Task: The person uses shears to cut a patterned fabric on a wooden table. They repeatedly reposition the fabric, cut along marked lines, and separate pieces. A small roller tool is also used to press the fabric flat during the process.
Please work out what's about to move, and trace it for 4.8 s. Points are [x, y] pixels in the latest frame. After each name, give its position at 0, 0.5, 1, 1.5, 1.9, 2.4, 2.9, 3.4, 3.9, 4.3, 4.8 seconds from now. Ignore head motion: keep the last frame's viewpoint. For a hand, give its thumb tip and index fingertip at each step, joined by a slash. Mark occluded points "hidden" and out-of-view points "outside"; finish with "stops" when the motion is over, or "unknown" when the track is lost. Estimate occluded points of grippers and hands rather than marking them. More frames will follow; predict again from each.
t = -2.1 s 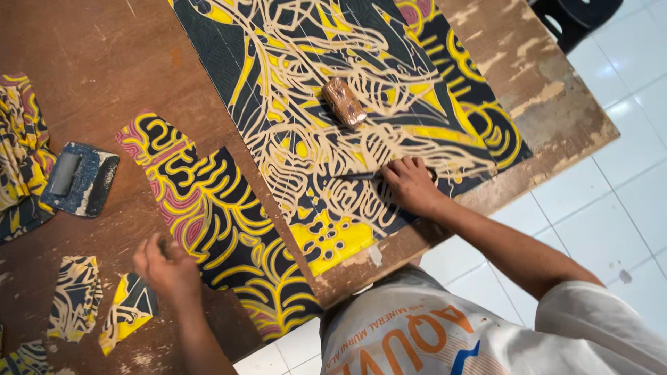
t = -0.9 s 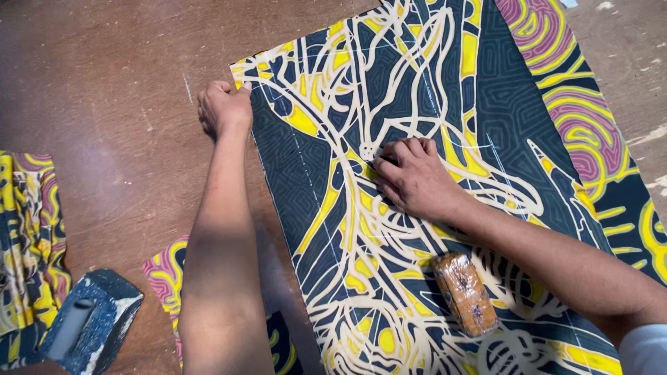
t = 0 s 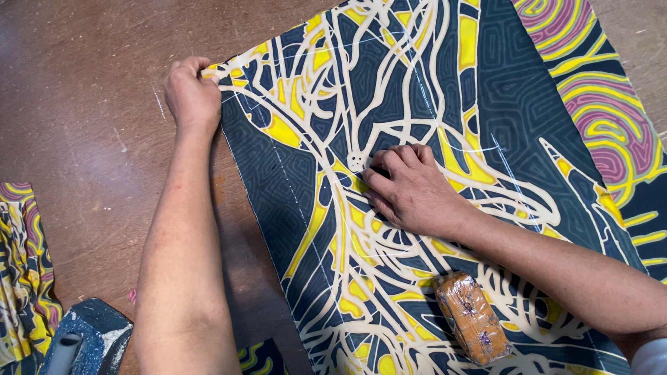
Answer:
large navy, cream and yellow fabric panel: [406, 208] [403, 206] [414, 184] [418, 179] [420, 180] [421, 180] [421, 181] [421, 179] [422, 180] [432, 211] [443, 220]
left hand: [214, 77]/[207, 61] [224, 73]/[213, 71] [227, 67]/[223, 60] [226, 72]/[228, 60] [232, 69]/[234, 60] [237, 59]/[236, 57] [239, 62]/[241, 64] [234, 37]/[229, 43] [264, 84]/[231, 59] [239, 93]/[242, 85] [260, 38]/[256, 55]
right hand: [371, 200]/[365, 179] [372, 198]/[366, 177] [379, 183]/[371, 160] [382, 184]/[374, 160] [383, 183]/[377, 160] [383, 182]/[375, 159] [383, 183]/[377, 160] [383, 180]/[376, 157] [385, 181]/[377, 159] [381, 194]/[377, 168] [378, 211]/[352, 183]

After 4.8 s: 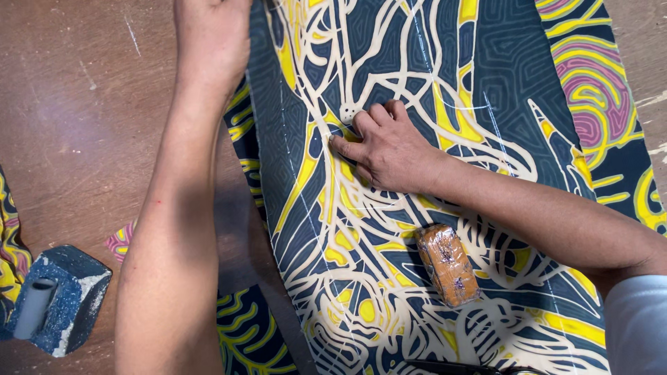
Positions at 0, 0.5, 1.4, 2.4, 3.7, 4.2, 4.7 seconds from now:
large navy, cream and yellow fabric panel: [412, 177] [451, 195] [471, 213] [484, 224] [412, 189] [425, 185] [441, 179]
left hand: outside/[241, 0] outside/[411, 11] [399, 41]/[400, 47] outside [344, 350]/[335, 322] [332, 324]/[323, 300] [335, 347]/[325, 319]
right hand: [354, 168]/[332, 140] [347, 166]/[341, 127] [493, 94]/[483, 77] [406, 88]/[400, 70] [289, 31]/[297, 3] unknown

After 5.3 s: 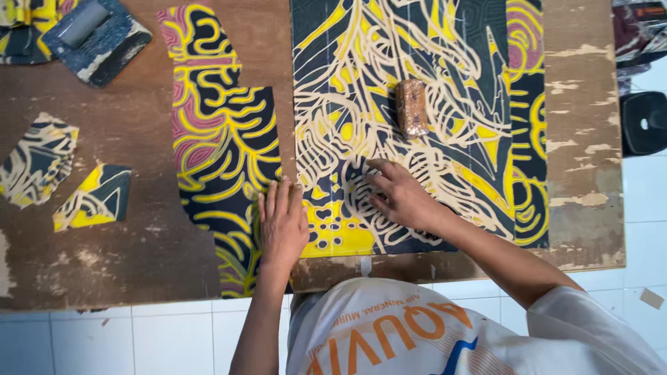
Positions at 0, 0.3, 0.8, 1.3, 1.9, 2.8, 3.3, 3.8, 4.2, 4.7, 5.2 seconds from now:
cream-swirled pocket-shaped fabric piece: [39, 161] [39, 161] [39, 161] [39, 161] [45, 143] [5, 208] [187, 221] [210, 195] [230, 188] [230, 187] [221, 190]
irregular black, yellow and pink fabric piece: [224, 141] [224, 141] [224, 141] [224, 141] [229, 159] [153, 180] [93, 145] stops
left hand: [303, 212]/[298, 190] [276, 259]/[255, 238] [205, 298]/[203, 275] [119, 264]/[116, 246] [15, 205]/outside outside [108, 212]/[110, 211] [152, 168]/[152, 160] [170, 157]/[172, 149] [153, 169]/[168, 150] [139, 167]/[155, 150]
right hand: [372, 201]/[367, 180] [347, 237]/[343, 218] [297, 298]/[291, 282] [252, 331]/[249, 319] [218, 309]/[213, 301] [60, 308]/[107, 252] [158, 278]/[164, 268] [201, 244]/[212, 236] [209, 238]/[218, 232] stops

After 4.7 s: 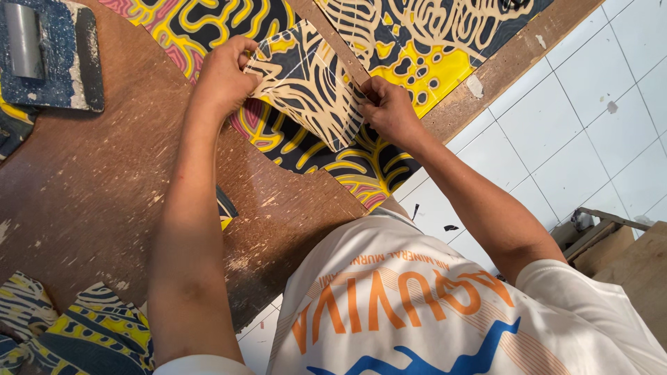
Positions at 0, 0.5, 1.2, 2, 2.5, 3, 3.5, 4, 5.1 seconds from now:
cream-swirled pocket-shaped fabric piece: [307, 86] [301, 96] [298, 104] [304, 105] [306, 101] [308, 106] [310, 103] [313, 104] [314, 107]
left hand: [258, 79]/[256, 47] [246, 86]/[246, 55] [235, 100]/[239, 71] [250, 103]/[267, 77] [256, 102]/[261, 71] [311, 95]/[306, 72] [304, 83]/[296, 55] [293, 78]/[280, 51] [261, 87]/[256, 86]
right hand: [360, 105]/[359, 96] [361, 105]/[358, 94] [359, 116]/[358, 99] [359, 116]/[360, 95] [363, 112]/[360, 91] [361, 114]/[358, 95] [363, 115]/[363, 93] [368, 115]/[364, 99] [369, 131]/[361, 114]

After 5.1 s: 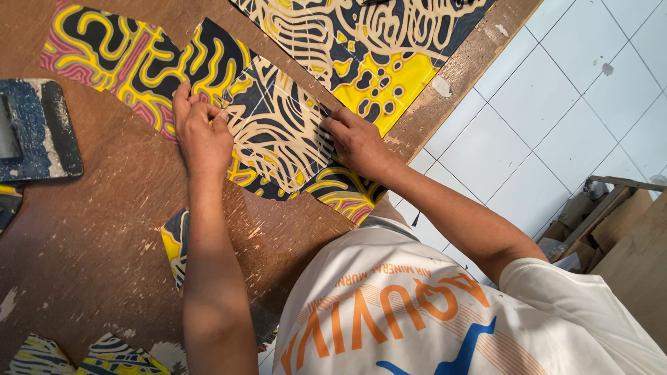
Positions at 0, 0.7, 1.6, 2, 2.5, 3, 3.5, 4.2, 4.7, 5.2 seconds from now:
black tailor's shears: outside outside outside outside outside outside outside [282, 10] [281, 39] [277, 55]
cream-swirled pocket-shaped fabric piece: [277, 125] [274, 130] [267, 85] stops
irregular black, yellow and pink fabric piece: [182, 78] [182, 78] [182, 78] [182, 78] [182, 78] [219, 111] [237, 124] [243, 128] [239, 128] [236, 127]
left hand: [222, 114]/[215, 115] [245, 127]/[248, 101] [320, 140]/[288, 115] [334, 142]/[306, 118] [380, 111]/[363, 114] [351, 97]/[339, 96] [344, 92]/[332, 88] [341, 92]/[331, 88] [339, 94]/[330, 90] [339, 97]/[331, 93]
right hand: [337, 139]/[324, 125] [331, 139]/[332, 133] [400, 143]/[404, 132] outside outside outside outside outside [366, 22]/[363, 18] [366, 34]/[366, 19]

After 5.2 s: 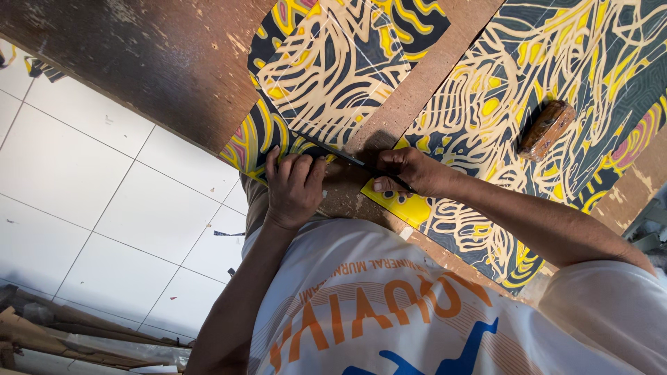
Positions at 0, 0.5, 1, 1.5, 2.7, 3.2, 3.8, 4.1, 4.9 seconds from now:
black tailor's shears: [367, 167] [338, 187] [319, 182] [309, 175] [304, 153] [319, 157] [313, 200] [317, 189] [326, 192]
irregular black, yellow and pink fabric piece: [271, 36] [268, 39] [265, 43] [261, 41] [341, 9] stops
long black and yellow fabric strip: hidden hidden hidden hidden [94, 106] outside outside outside outside
left hand: [318, 167]/[321, 160] [289, 177]/[286, 170] [279, 184]/[275, 174] [275, 186]/[273, 175] outside/[7, 46] unknown
right hand: [373, 188]/[384, 184] [342, 211]/[345, 197] [314, 211]/[328, 217] [296, 198]/[300, 197] [307, 186]/[312, 193] [287, 189]/[291, 195] [267, 222]/[271, 227] [268, 207]/[274, 213] [273, 204]/[282, 210]

